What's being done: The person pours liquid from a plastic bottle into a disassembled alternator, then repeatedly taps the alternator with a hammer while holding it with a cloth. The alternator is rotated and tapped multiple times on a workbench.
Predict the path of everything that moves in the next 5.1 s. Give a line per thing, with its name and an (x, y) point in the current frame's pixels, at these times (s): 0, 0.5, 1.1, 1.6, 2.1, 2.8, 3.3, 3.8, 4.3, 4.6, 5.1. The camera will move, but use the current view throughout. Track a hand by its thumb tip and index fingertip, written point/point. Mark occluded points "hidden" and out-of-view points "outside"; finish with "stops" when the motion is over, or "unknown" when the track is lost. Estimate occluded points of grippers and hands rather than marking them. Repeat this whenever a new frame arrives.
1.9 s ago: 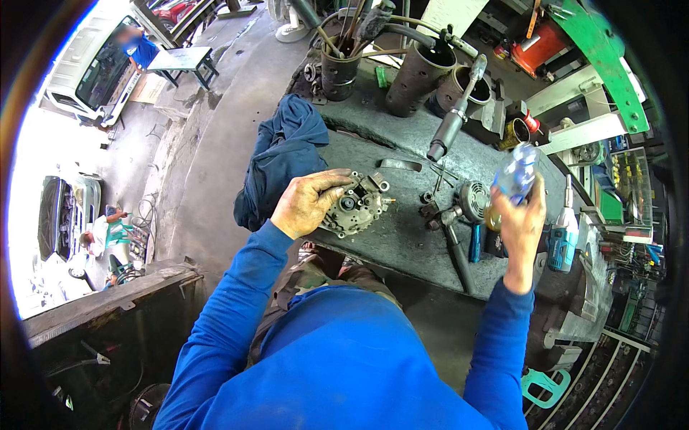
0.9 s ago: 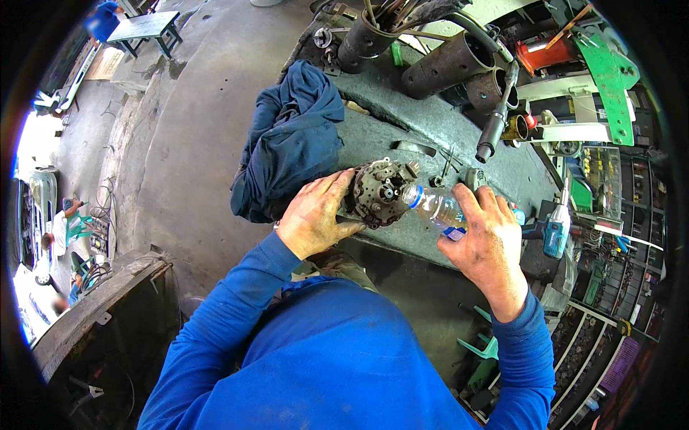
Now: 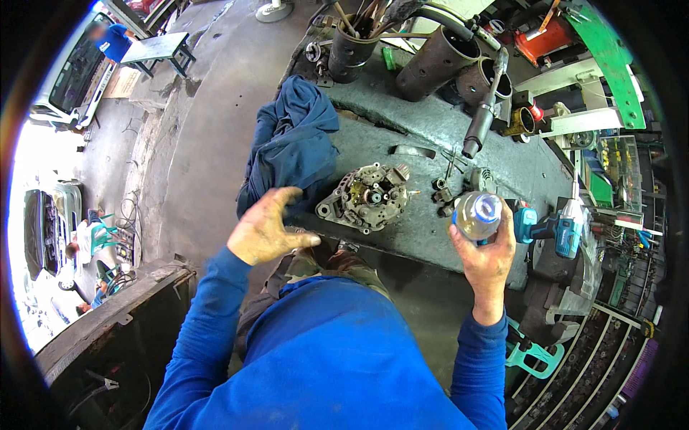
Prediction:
clear plastic bottle with blue label: (476, 217) (487, 201) (488, 234) (466, 253) (465, 250) (448, 211) (434, 197) (428, 195) (425, 195) stops
grey metal alternator: (367, 198) (378, 200) (408, 219) (404, 227) (404, 216) (377, 193) (371, 194) stops
left hand: (310, 245)/(295, 191) (330, 206)/(336, 205) (380, 236)/(352, 214) (376, 249)/(345, 215) (369, 207)/(345, 202) (329, 186)/(337, 195) (329, 193)/(340, 201) (333, 193)/(342, 205) stops
right hand: (451, 228)/(485, 195) (465, 210)/(490, 188) (463, 241)/(488, 216) (452, 262)/(472, 236) (451, 262)/(471, 233) (446, 229)/(457, 191) (445, 221)/(447, 176) (445, 221)/(444, 174) stops

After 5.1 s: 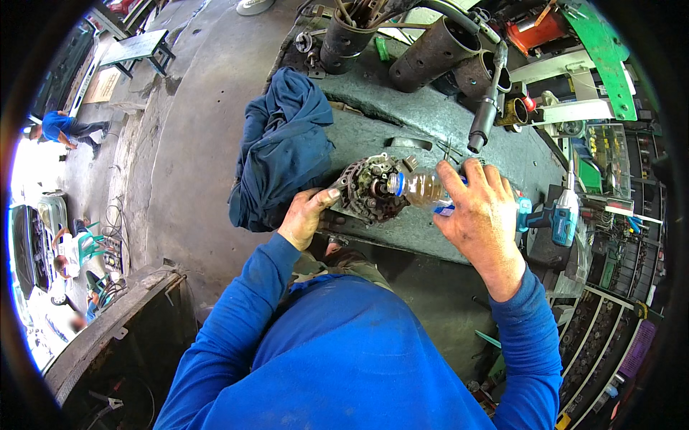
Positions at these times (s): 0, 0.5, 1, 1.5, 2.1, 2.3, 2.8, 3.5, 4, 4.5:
clear plastic bottle with blue label: (428, 189) (428, 190) (461, 206) (509, 136) (511, 143) stops
grey metal alternator: (370, 188) (370, 188) (372, 188) (354, 186) (363, 189) (375, 212) (374, 206) (391, 211) (382, 194) (380, 213)
left hand: (332, 190)/(340, 201) (333, 189)/(341, 199) (325, 189)/(331, 182) (312, 176)/(317, 174) (326, 177)/(320, 167) (358, 207)/(335, 179) (357, 189)/(335, 166) (380, 214)/(359, 179) (360, 178)/(340, 157) (372, 208)/(352, 179)
right hand: (446, 213)/(443, 166) (445, 214)/(443, 166) (452, 223)/(472, 181) (501, 134)/(516, 134) (425, 174)/(414, 164) (415, 184)/(398, 179) (420, 175)/(400, 179) (433, 197)/(411, 188) (426, 178)/(411, 181) (423, 180)/(407, 178)

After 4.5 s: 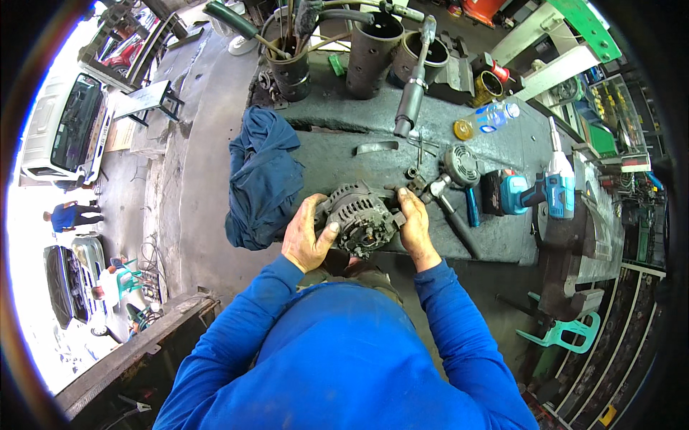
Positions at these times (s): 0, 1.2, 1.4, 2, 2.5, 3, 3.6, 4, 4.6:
grey metal alternator: (358, 219) (350, 187) (345, 181) (327, 189) (342, 196) (330, 205) (337, 201) (330, 200) (330, 200)
ball-peen hammer: (448, 210) (448, 210) (448, 210) (448, 210) (448, 210) (448, 210) (438, 200) (458, 216) (432, 268)
dark blue cloth: (262, 175) (262, 175) (262, 175) (262, 175) (262, 175) (262, 175) (262, 175) (262, 176) (232, 189)
left hand: (340, 215)/(324, 192) (314, 172)/(316, 172) (307, 169)/(313, 166) (283, 180)/(298, 176) (301, 173)/(309, 173) (310, 176)/(303, 189) (339, 223)/(309, 161) (254, 175)/(239, 161) (190, 194)/(210, 177)
right hand: (400, 180)/(389, 182) (386, 166)/(377, 173) (384, 164)/(377, 171) (368, 174)/(369, 172) (383, 185)/(376, 190) (363, 217)/(354, 234) (439, 210)/(448, 206) (454, 228)/(455, 223) (426, 276)/(423, 282)

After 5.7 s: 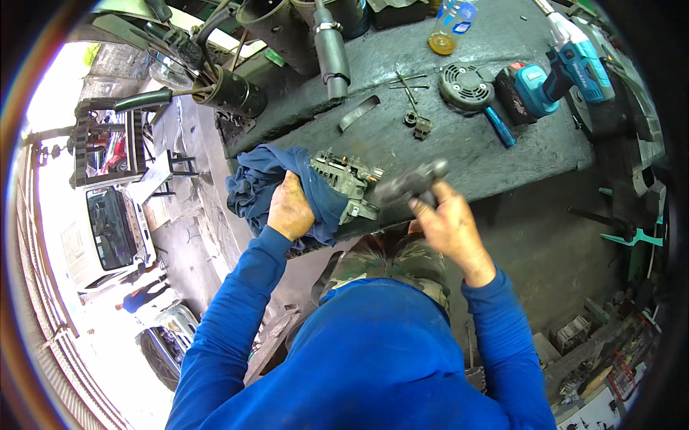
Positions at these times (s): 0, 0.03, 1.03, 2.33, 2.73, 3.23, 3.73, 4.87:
grey metal alternator: (342, 186) (343, 184) (360, 181) (366, 184) (369, 185) stops
ball-peen hammer: (417, 188) (427, 175) (404, 195) (424, 198) (431, 197) (485, 161) (406, 212) (429, 199)
dark blue cloth: (280, 187) (280, 183) (289, 175) (294, 173) stops
left hand: (320, 190)/(311, 169) (322, 190)/(310, 168) (343, 186)/(317, 154) (351, 193)/(321, 159) (353, 192)/(328, 166) (356, 194)/(332, 168) (353, 197)/(329, 167) (352, 192)/(326, 162)
right hand: (414, 201)/(416, 190) (420, 193)/(421, 182) (429, 194)/(434, 190) (435, 204)/(432, 198) (435, 209)/(433, 204) (452, 192)/(449, 190) (430, 216)/(435, 210) (438, 216)/(438, 210)

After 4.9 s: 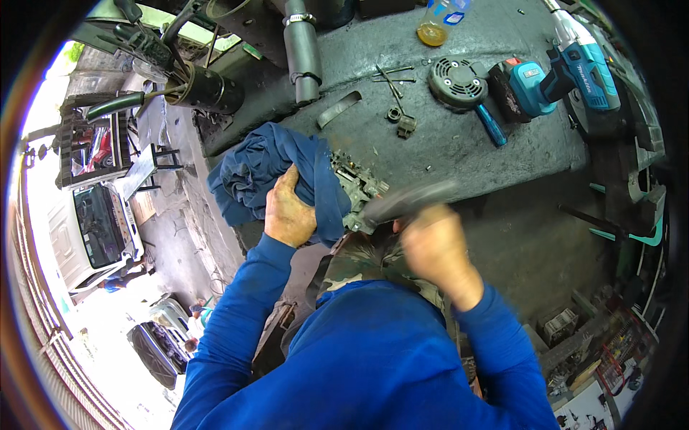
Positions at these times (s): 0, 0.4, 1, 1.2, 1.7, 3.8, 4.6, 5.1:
grey metal alternator: (353, 190) (354, 193) (355, 193) (357, 193) (353, 189) (355, 189) (343, 191) (335, 190)
ball-peen hammer: (412, 204) (388, 224) (462, 185) (389, 228) (411, 213) (392, 221) (412, 230) (450, 230)
dark blue cloth: (276, 174) (275, 174) (277, 176) (276, 176) (275, 175) (276, 174) (275, 174) (256, 184)
left hand: (332, 195)/(305, 163) (333, 195)/(307, 161) (333, 190)/(304, 163) (335, 194)/(303, 162) (333, 191)/(305, 164) (331, 190)/(301, 161) (300, 200)/(281, 151) (214, 197)/(232, 188)
right hand: (422, 221)/(422, 214) (417, 232)/(416, 226) (442, 207)/(438, 206) (415, 228)/(416, 220) (418, 222)/(420, 217) (416, 229)/(419, 229) (416, 248)/(414, 239) (447, 247)/(446, 240)

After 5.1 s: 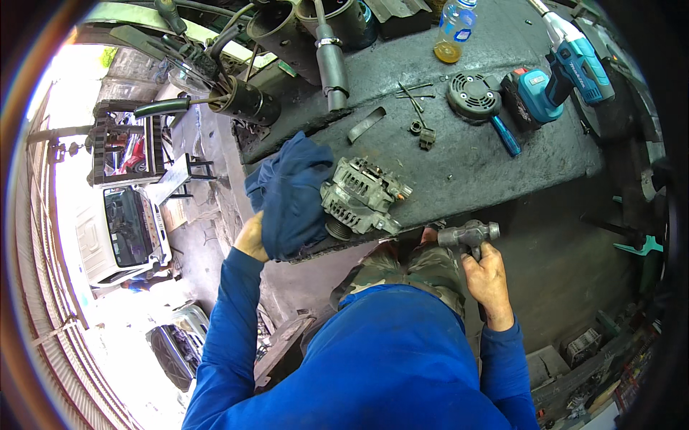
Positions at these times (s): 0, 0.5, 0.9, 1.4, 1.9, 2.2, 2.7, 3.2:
grey metal alternator: (362, 197) (362, 197) (362, 197) (362, 197) (371, 205) (379, 205) (383, 205) (387, 202)
ball-peen hammer: (470, 238) (460, 242) (465, 240) (469, 237) (438, 224) (471, 191) (450, 200) (423, 232)
dark blue cloth: (290, 191) (272, 193) (274, 203) (295, 188) (318, 186) (322, 189) (324, 188) (328, 187)
left hand: (250, 201)/(267, 194) (258, 194)/(257, 176) (278, 198)/(268, 176) (319, 203)/(322, 171) (338, 206)/(343, 180) stops
right hand: (467, 254)/(467, 247) (459, 261)/(457, 248) (462, 257)/(460, 245) (464, 254)/(463, 241) (435, 242)/(436, 231) (449, 212)/(450, 209) (444, 222)/(445, 218) (432, 245)/(437, 240)

